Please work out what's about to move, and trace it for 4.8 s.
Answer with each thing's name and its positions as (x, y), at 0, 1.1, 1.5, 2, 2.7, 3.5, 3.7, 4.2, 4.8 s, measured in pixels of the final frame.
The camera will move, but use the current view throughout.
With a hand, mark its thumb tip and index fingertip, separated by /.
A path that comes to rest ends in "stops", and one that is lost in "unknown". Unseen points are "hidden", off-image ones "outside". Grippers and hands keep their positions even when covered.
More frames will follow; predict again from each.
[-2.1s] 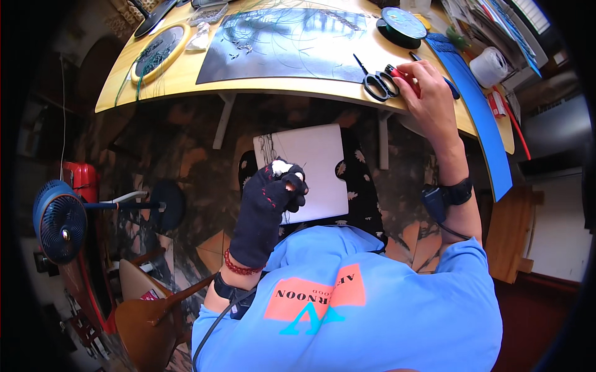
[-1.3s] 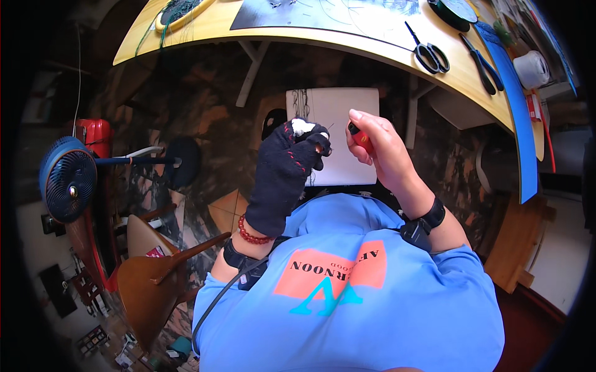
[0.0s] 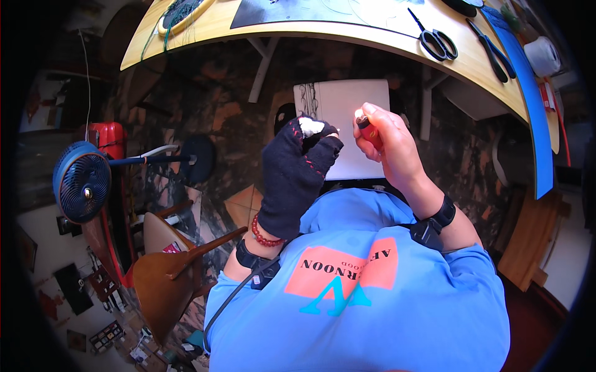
red lighter: (369, 130) (367, 109) (373, 105) (358, 133) (365, 114) (365, 112) (367, 110) (359, 117) (375, 98)
thin dark fishing line with hook: (337, 131) (337, 136) (337, 136) (330, 131) (332, 131) (339, 129) (341, 129) (336, 132) (304, 124)
left hand: (335, 141)/(330, 137) (333, 138)/(332, 134) (332, 137)/(333, 133) (324, 135)/(321, 123) (328, 139)/(319, 115) (325, 133)/(326, 118) (325, 135)/(330, 125) (327, 138)/(332, 134) (299, 122)/(301, 116)
right hand: (368, 106)/(355, 129) (367, 113)/(365, 101) (370, 110)/(368, 98) (355, 119)/(342, 114) (353, 116)/(344, 118) (345, 126)/(346, 128) (347, 122)/(349, 124) (340, 130)/(342, 129) (376, 97)/(361, 106)

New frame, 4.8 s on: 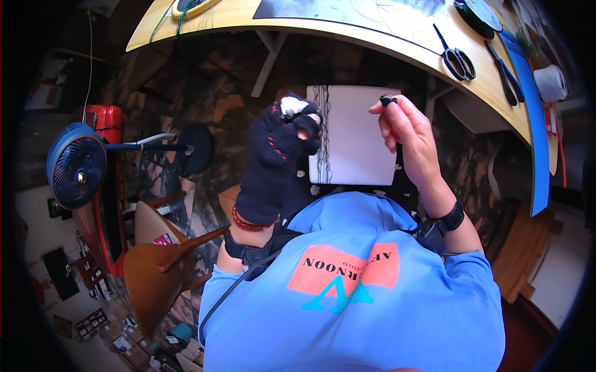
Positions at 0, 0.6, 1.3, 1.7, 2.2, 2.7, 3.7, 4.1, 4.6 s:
red lighter: (389, 106) (502, 88) (496, 72) stops
white box wound with dark line: (353, 135) (353, 135) (353, 135) (356, 135) (347, 123) (350, 132) (328, 118) (329, 116) (333, 127)
thin dark fishing line with hook: (319, 126) (332, 133) hidden hidden hidden hidden hidden hidden hidden
left hand: (314, 123)/(317, 118) (328, 130)/(330, 124) (331, 174)/(330, 178) (333, 176)/(332, 176) (322, 94)/(323, 95) (319, 86)/(320, 92) (324, 95)/(324, 92) (325, 94)/(326, 91) (321, 94)/(320, 91)
right hand: (392, 106)/(375, 112) (495, 77)/(496, 67) (430, 131)/(433, 122) (376, 192)/(380, 157) (380, 142)/(383, 130) (383, 124)/(381, 120) outside outside outside

